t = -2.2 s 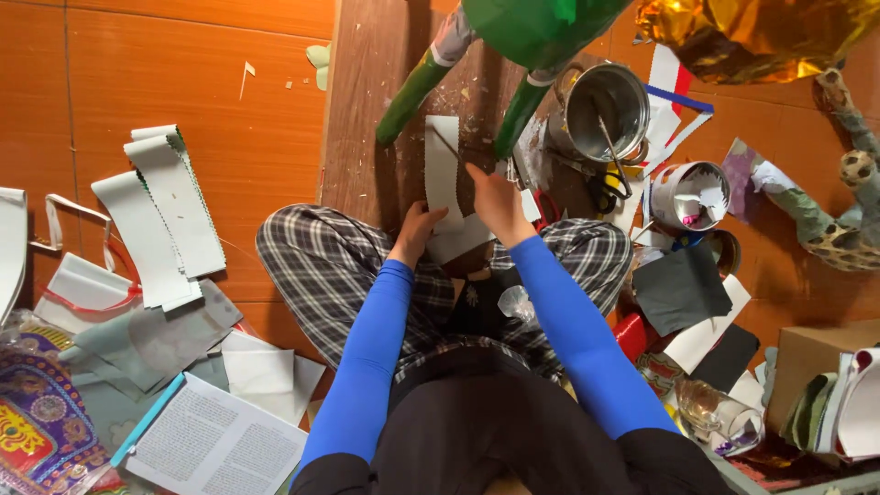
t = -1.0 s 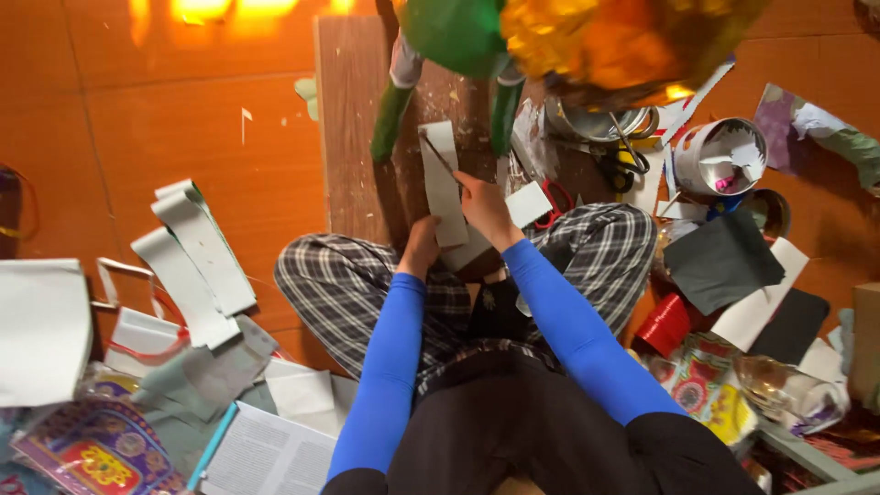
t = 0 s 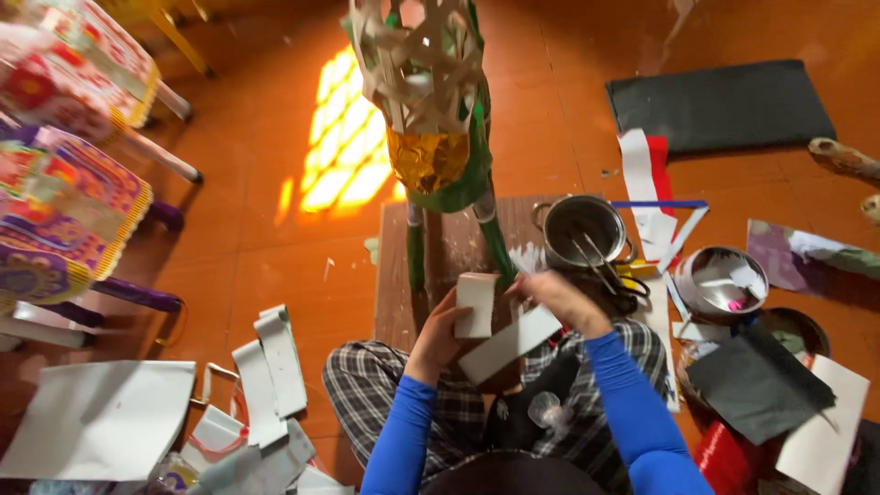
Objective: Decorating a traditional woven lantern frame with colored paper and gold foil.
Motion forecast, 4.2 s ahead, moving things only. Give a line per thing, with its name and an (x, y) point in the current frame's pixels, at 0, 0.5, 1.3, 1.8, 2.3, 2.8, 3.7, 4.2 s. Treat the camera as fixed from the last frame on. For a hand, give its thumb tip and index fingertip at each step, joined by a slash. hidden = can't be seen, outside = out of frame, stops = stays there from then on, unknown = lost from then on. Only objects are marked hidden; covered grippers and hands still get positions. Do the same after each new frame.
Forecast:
green paper strip with white backing: (476, 304) (443, 223) (409, 118) (419, 113) (436, 112) (426, 103) (415, 81) (404, 83)
left hand: (466, 309)/(474, 281) (437, 251)/(435, 224) (344, 102)/(367, 85) (348, 106)/(370, 88) (359, 104)/(397, 93) (342, 105)/(381, 91) (354, 82)/(392, 72) (425, 100)/(344, 37)
right hand: (522, 278)/(514, 290) (477, 192)/(441, 177) (476, 107)/(436, 99) (481, 119)/(445, 110) (493, 118)/(457, 111) (494, 99)/(458, 97) (467, 90)/(439, 108) (441, 100)/(433, 99)

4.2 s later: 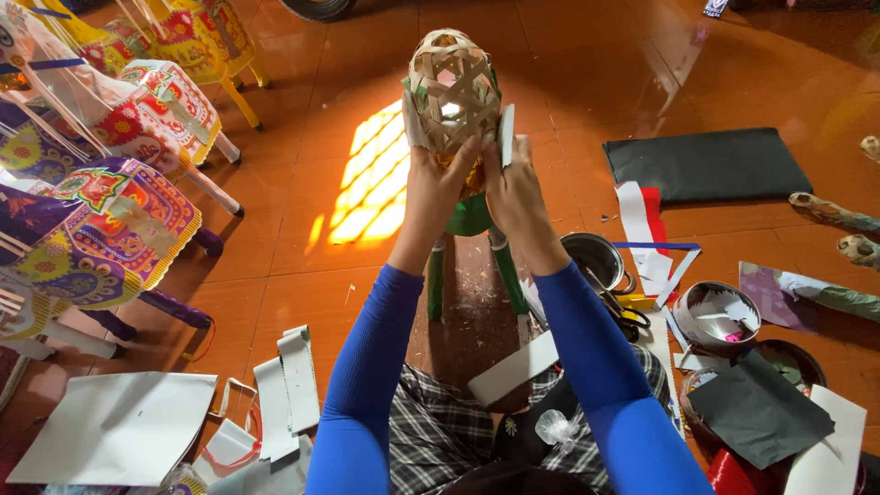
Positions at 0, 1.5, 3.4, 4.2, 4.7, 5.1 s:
woven horse-shaped lantern frame with green paper and gold foil: (458, 138) (458, 138) (459, 156) (465, 162) (465, 168) (472, 183)
left hand: (475, 142)/(420, 100) (420, 154)/(403, 112) (451, 154)/(433, 122) (454, 158)/(433, 129) (452, 180)/(436, 145) (457, 196)/(434, 158)
right hand: (487, 144)/(478, 147) (459, 127)/(476, 84) (489, 23)/(491, 21) unknown

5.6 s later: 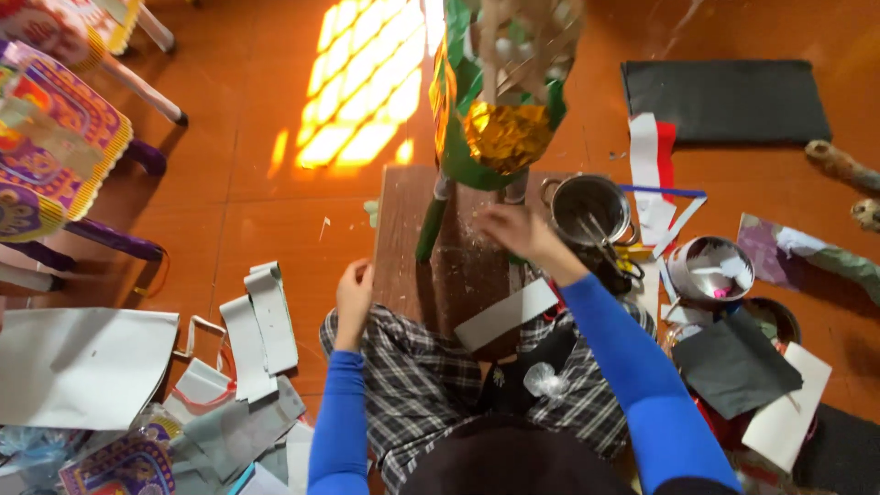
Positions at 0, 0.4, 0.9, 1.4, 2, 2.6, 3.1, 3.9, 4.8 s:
woven horse-shaped lantern frame with green paper and gold foil: (498, 103) (515, 97) (399, 136) (423, 192) (436, 187) (442, 173) stops
green paper strip with white backing: (506, 315) (506, 315) (506, 315) (506, 315) (506, 315) (506, 315) (539, 303) (540, 282) (453, 285)
thin glue spreading stick: hidden hidden hidden hidden hidden (601, 212) (576, 239) (574, 258) hidden
left hand: (371, 266)/(370, 262) (387, 303)/(386, 300) (374, 289)/(330, 270) (450, 304)/(436, 307) (452, 309)/(433, 302) (482, 347)/(466, 326) (483, 333)/(475, 335) (478, 325)/(478, 318) (464, 314)/(468, 309)
right hand: (486, 212)/(481, 212) (445, 155)/(450, 166) (478, 193)/(473, 161) (493, 148)/(489, 146) (495, 151)/(493, 126) (603, 242)/(600, 237) (576, 275)/(574, 269) (576, 275)/(565, 285) (497, 287)/(483, 275)

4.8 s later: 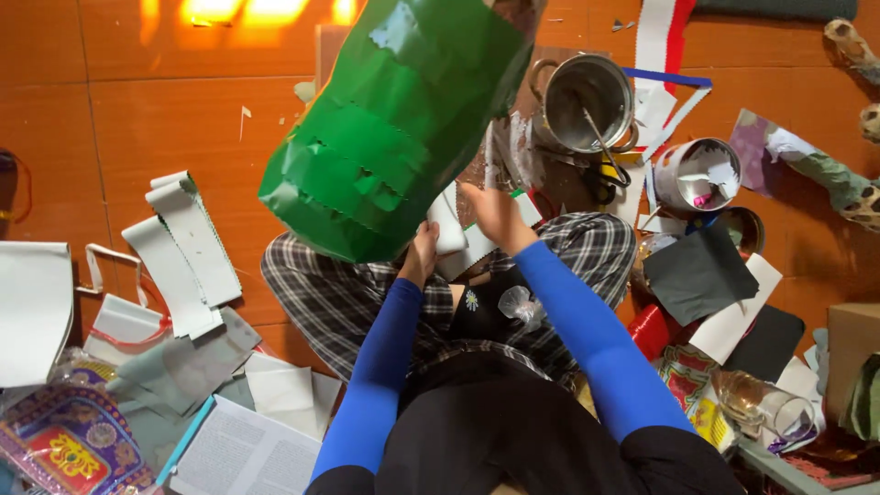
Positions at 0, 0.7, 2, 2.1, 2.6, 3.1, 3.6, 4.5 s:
green paper strip with white backing: (445, 220) (447, 231) (454, 216) (452, 201) (454, 207) (496, 232) (499, 253) (468, 107)
thin glue spreading stick: hidden hidden (471, 187) (488, 180) (611, 170) (611, 170) (611, 170) hidden
left hand: (436, 220)/(440, 213) (430, 219)/(433, 213) (441, 247)/(450, 235) (447, 246)/(451, 230) (450, 250)/(449, 244) (490, 237)/(490, 230) (471, 250)/(469, 250) outside
right hand: (478, 197)/(462, 182) (489, 293)/(472, 271) (465, 202)/(460, 183) (484, 204)/(490, 195) (571, 166)/(551, 158) (497, 196)/(489, 184) (535, 199)/(497, 198) (549, 109)/(532, 99)

